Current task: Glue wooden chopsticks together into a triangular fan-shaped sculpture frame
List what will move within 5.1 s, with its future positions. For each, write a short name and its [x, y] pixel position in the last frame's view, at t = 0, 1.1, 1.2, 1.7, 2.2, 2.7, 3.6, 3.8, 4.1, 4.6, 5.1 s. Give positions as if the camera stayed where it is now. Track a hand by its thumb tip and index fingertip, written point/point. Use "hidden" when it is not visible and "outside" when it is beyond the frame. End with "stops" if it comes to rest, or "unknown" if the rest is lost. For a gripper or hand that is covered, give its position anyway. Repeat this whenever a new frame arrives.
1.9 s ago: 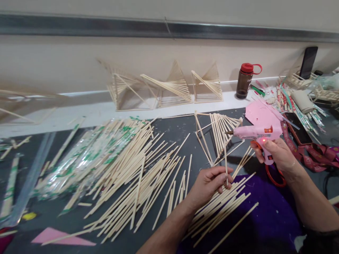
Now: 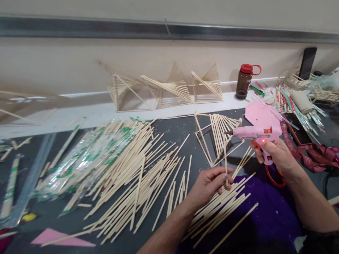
pink hot glue gun: [261, 133] [261, 133] [261, 134] [276, 124] [288, 111] [279, 115] [269, 123] stops
wooden chopstick: [226, 162] [225, 161] [225, 162] [222, 162] [221, 160] [222, 160] [222, 164] [220, 163] [219, 163] [212, 148] [216, 154]
left hand: [229, 174]/[233, 173] [228, 173]/[233, 173] [229, 173]/[233, 173] [227, 172]/[230, 171] [227, 172]/[229, 170] [227, 171]/[228, 170] [226, 169]/[229, 168] [224, 168]/[227, 166] [223, 167]/[225, 164] [222, 167]/[221, 163] [223, 167]/[226, 166]
right hand: [260, 142]/[252, 152] [260, 142]/[251, 151] [260, 142]/[251, 151] [273, 134]/[262, 143] [284, 113]/[277, 118] [279, 114]/[272, 117] [273, 129]/[275, 130] [274, 135]/[275, 133] [275, 139]/[275, 133] [274, 138]/[273, 134] [277, 138]/[275, 136]

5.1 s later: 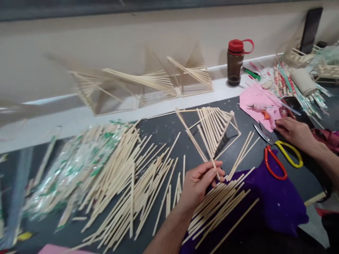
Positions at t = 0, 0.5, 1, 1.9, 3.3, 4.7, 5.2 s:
wooden chopstick: [209, 153] [197, 144] [197, 141] [197, 140] [197, 138] [201, 137] [201, 136]
left hand: [217, 167]/[221, 165] [208, 160]/[209, 157] [204, 156]/[204, 155] [203, 153]/[203, 153] [206, 156]/[203, 153] [210, 160]/[210, 160] [210, 160]/[210, 160]
right hand: [275, 127]/[274, 125] [237, 99]/[234, 97] [202, 105]/[195, 108] [196, 110]/[189, 114] [193, 112]/[190, 115] stops

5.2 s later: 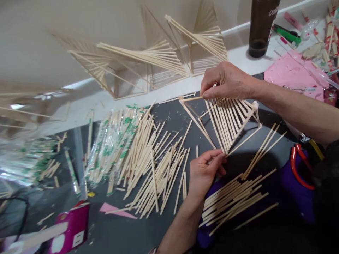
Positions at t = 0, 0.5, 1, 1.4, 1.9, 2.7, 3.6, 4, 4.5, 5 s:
right hand: [205, 95]/[201, 98] [206, 95]/[202, 99] [207, 83]/[202, 87] [206, 95]/[199, 100] [206, 94]/[201, 99] [203, 96]/[204, 101] [205, 94]/[203, 100] [206, 95]/[204, 99] unknown

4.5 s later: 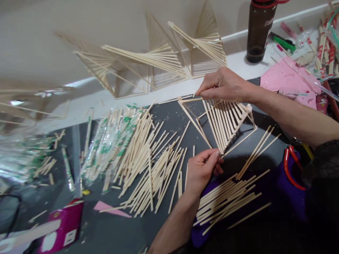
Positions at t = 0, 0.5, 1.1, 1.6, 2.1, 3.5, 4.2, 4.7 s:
pink hot glue gun: [297, 96] [297, 96] [297, 96] [297, 96] hidden [261, 161] [255, 175] [250, 178]

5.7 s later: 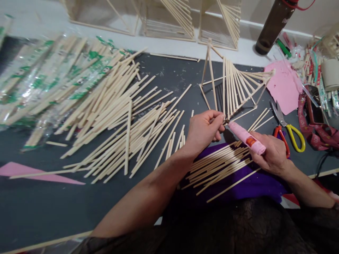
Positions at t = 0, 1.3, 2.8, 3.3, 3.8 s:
pink hot glue gun: [248, 139] [264, 130] [263, 133] [262, 133] [260, 134]
right hand: [250, 150]/[247, 133] [260, 144]/[259, 133] stops

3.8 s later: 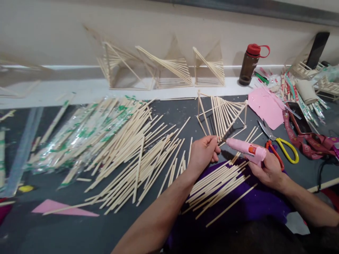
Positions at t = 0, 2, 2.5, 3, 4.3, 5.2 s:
pink hot glue gun: [248, 150] hidden hidden hidden [269, 111] [269, 111]
wooden chopstick: [215, 119] [221, 125] [222, 126] [216, 120] stops
left hand: [218, 138]/[221, 142] [214, 137]/[221, 136] [213, 135]/[220, 134] [209, 135]/[214, 137] [211, 136]/[208, 132] [214, 139]/[210, 134]

